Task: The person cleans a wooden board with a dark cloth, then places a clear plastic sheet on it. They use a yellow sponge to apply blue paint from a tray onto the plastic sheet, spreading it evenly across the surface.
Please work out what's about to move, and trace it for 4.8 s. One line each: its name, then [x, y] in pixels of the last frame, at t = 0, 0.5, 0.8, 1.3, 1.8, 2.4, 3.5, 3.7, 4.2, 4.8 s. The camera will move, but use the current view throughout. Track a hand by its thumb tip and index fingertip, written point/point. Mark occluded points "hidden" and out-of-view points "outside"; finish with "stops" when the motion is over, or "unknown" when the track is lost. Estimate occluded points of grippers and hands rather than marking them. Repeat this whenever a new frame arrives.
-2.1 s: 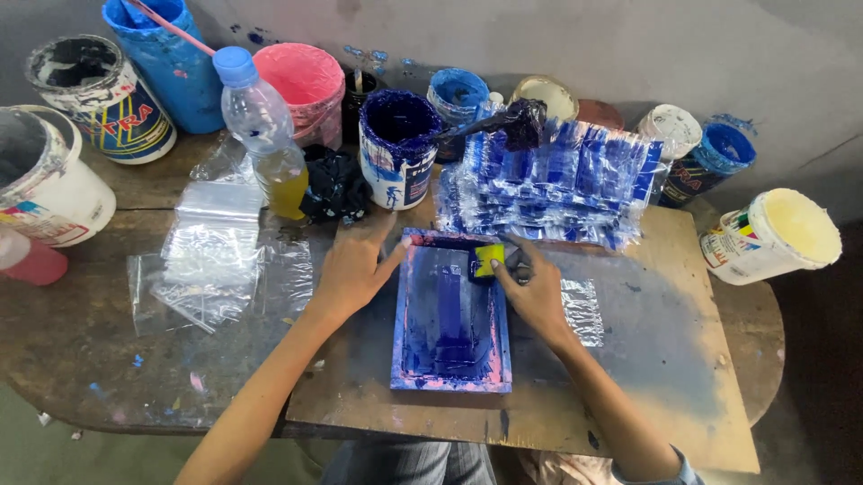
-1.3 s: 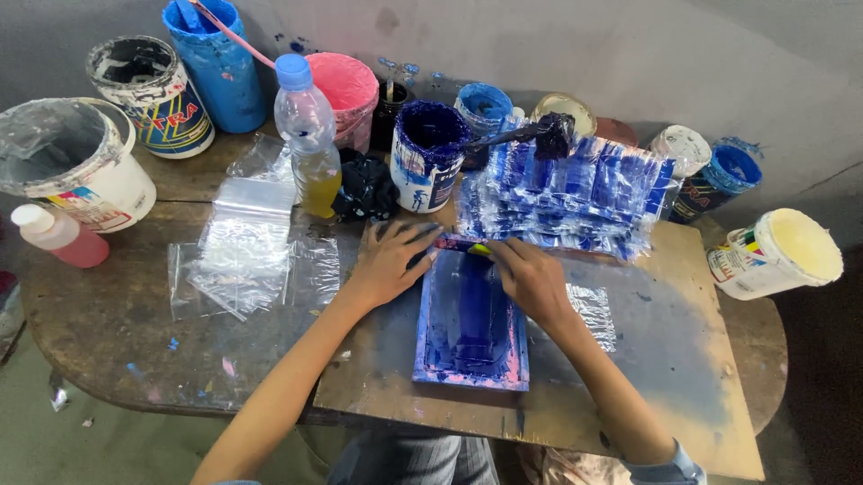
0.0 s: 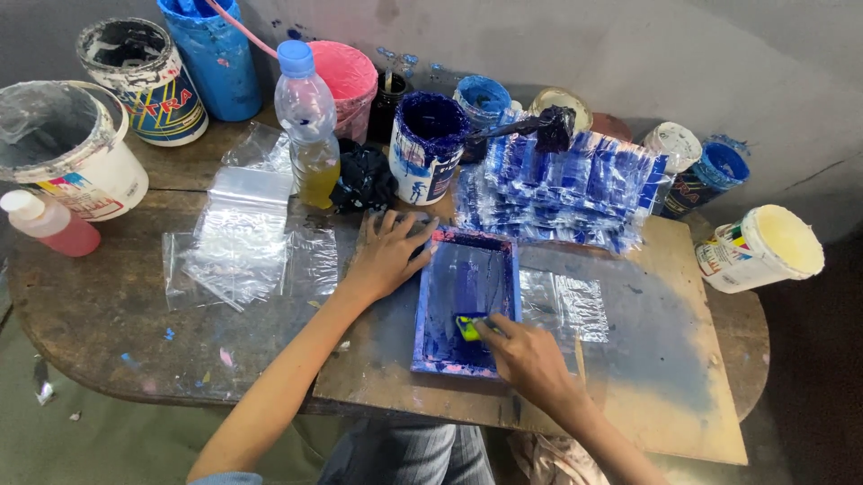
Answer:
yellow sponge squeegee: [469, 327] [487, 287] [484, 247] [486, 283] [472, 322] [476, 250] [466, 326] [467, 349] [502, 253] [505, 255]
left hand: [431, 253]/[434, 221] [434, 250]/[433, 235] [435, 249]/[434, 232] [435, 249]/[433, 236] [432, 251]/[434, 220] [436, 249]/[434, 234] [430, 253]/[434, 221] [431, 252]/[433, 221] [430, 240]/[426, 207] [441, 247]/[417, 230]
right hand: [495, 342]/[476, 322] [494, 299]/[494, 287] [494, 260]/[494, 252] [495, 295]/[491, 288] [473, 335]/[475, 324] [482, 254]/[484, 250] [498, 335]/[469, 322] [500, 354]/[474, 346] [510, 252]/[513, 235] [514, 249]/[520, 236]

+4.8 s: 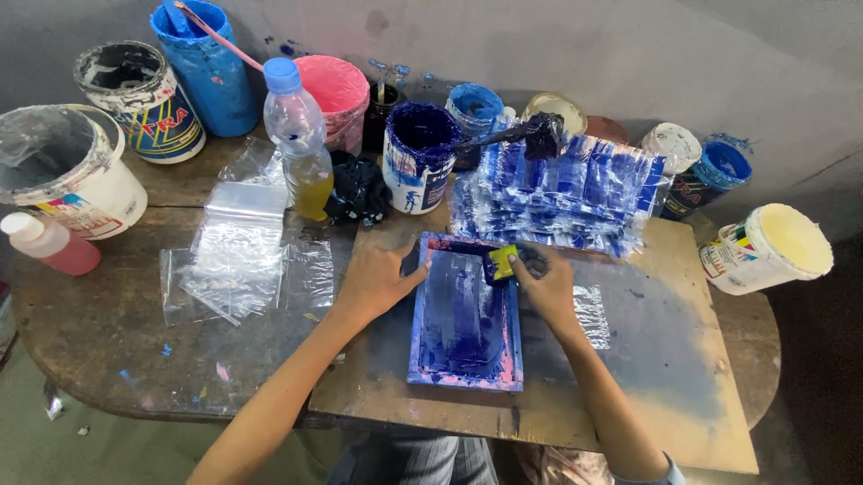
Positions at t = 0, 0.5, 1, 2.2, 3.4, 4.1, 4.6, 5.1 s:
right hand: [509, 257]/[515, 244] [542, 245]/[533, 238] [523, 271]/[528, 249] stops

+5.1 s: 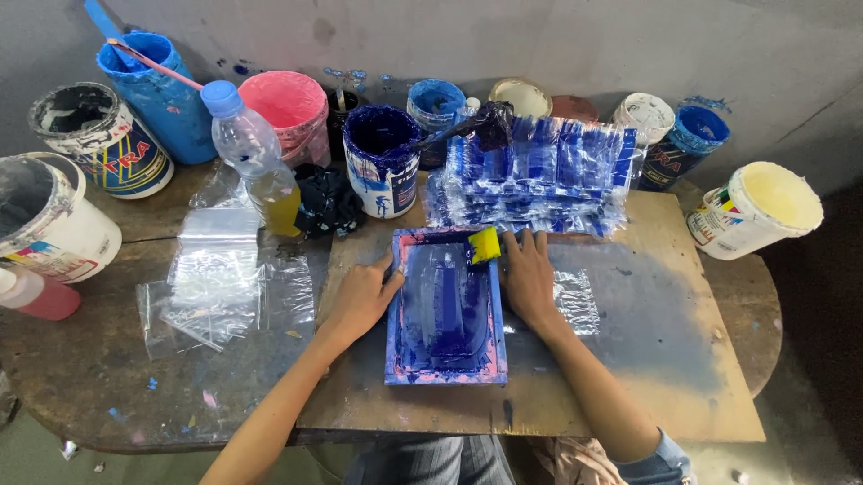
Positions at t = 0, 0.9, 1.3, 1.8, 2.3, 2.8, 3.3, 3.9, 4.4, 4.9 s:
yellow sponge squeegee: [484, 245] [484, 245] [484, 245] [484, 245] [478, 244] [443, 222] [401, 211] [396, 209] [460, 233] [497, 246]
blue ink-stained screen printing frame: [446, 304] [445, 305] [445, 306] [444, 305] [443, 304] [402, 287] [350, 281] [345, 279] [412, 293] [466, 296]
left hand: [400, 266]/[393, 249] [400, 267]/[393, 250] [400, 270]/[394, 254] [398, 267]/[392, 253] [397, 262]/[390, 249] [369, 256]/[366, 243] [310, 240]/[317, 239] [303, 239]/[310, 235] [379, 260]/[375, 252] [424, 256]/[414, 249]
right hand: [496, 264]/[502, 238] [498, 261]/[502, 240] [498, 262]/[501, 241] [498, 262]/[501, 242] [500, 261]/[501, 242] [497, 257]/[503, 244] [498, 257]/[492, 246] [461, 295]/[437, 283] [506, 251]/[484, 228] [509, 240]/[508, 237]

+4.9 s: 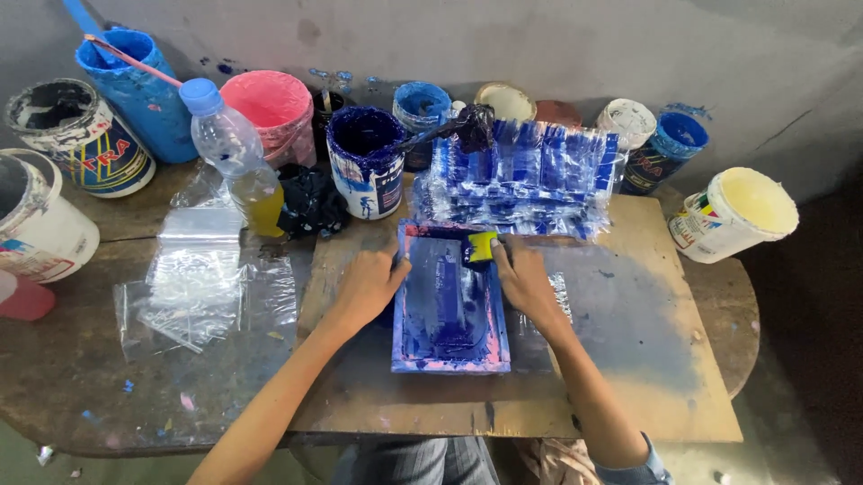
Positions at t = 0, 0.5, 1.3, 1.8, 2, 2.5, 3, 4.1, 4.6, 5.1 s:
yellow sponge squeegee: [481, 248] [484, 252] [483, 257] [483, 256] [482, 256] [475, 252] [467, 244] [457, 308] [463, 313] [460, 347]
left hand: [409, 258]/[399, 251] [407, 257]/[399, 246] [406, 267]/[398, 254] [406, 266]/[399, 251] [406, 266]/[399, 253] [410, 258]/[403, 230] [402, 261]/[410, 244] stops
right hand: [493, 243]/[493, 240] [491, 244]/[496, 246] [486, 248]/[494, 254] [485, 250]/[492, 253] [485, 253]/[492, 254] [475, 256]/[483, 242] [476, 247]/[465, 244] [469, 313]/[463, 316] [473, 320]/[465, 309] [465, 344]/[457, 334]

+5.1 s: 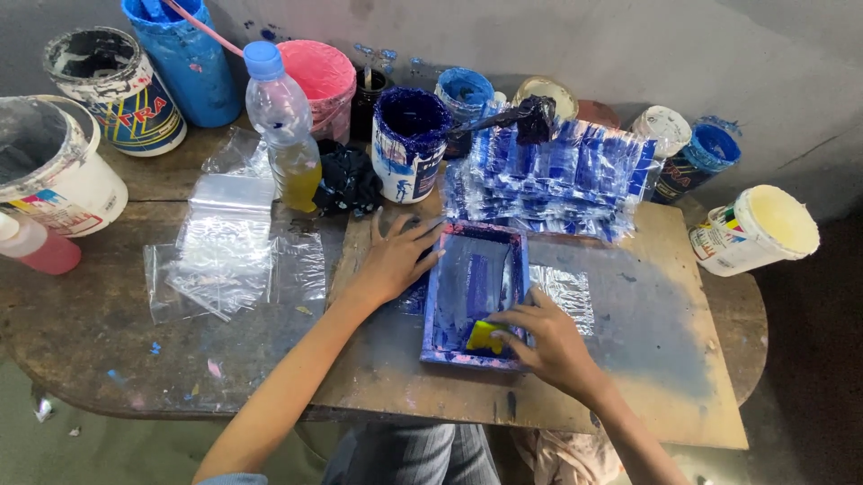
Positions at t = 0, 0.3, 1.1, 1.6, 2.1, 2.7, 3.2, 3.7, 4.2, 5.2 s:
yellow sponge squeegee: [485, 337] [485, 338] [484, 293] [484, 260] [491, 245] [462, 321] [462, 324] [487, 300] [493, 337] [486, 255]
right hand: [497, 333]/[490, 323] [488, 341]/[487, 325] [482, 296]/[489, 283] [482, 263]/[490, 249] [489, 248]/[497, 236] [465, 317]/[467, 299] [459, 326]/[471, 309] [484, 302]/[493, 282] [494, 338]/[493, 325] [482, 258]/[489, 244]

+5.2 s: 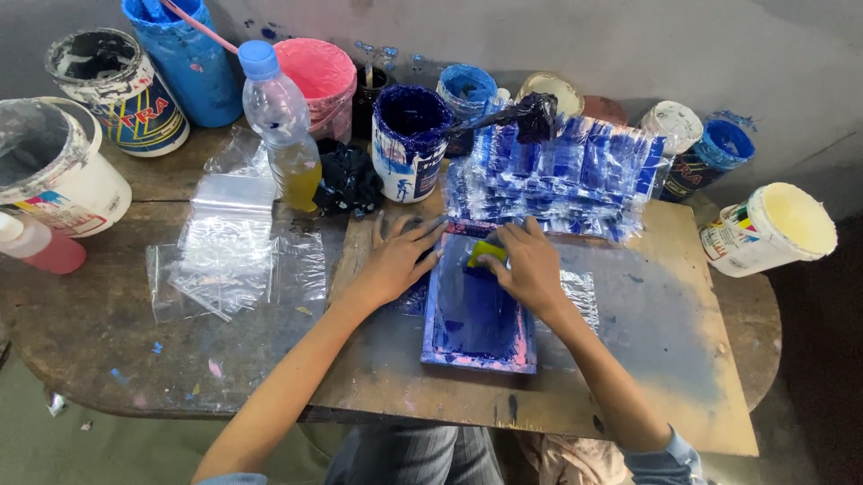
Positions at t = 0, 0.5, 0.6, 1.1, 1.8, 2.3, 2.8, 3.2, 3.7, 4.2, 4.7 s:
yellow sponge squeegee: [487, 255] [525, 222] [533, 227] [517, 244] [519, 242] [517, 244] [519, 244] stops
left hand: [441, 250]/[447, 232] [423, 229]/[428, 214] [405, 227]/[407, 219] [403, 248]/[400, 238] [408, 247]/[406, 240] [410, 262]/[411, 235] [414, 274]/[397, 223] [412, 270]/[393, 219] stops
right hand: [483, 258]/[491, 244] [531, 215]/[539, 199] [542, 219]/[544, 203] [524, 237]/[531, 218] [517, 253]/[532, 221] [520, 281]/[521, 244] [520, 285]/[525, 243] [521, 285]/[532, 242] [523, 283]/[532, 240] stops

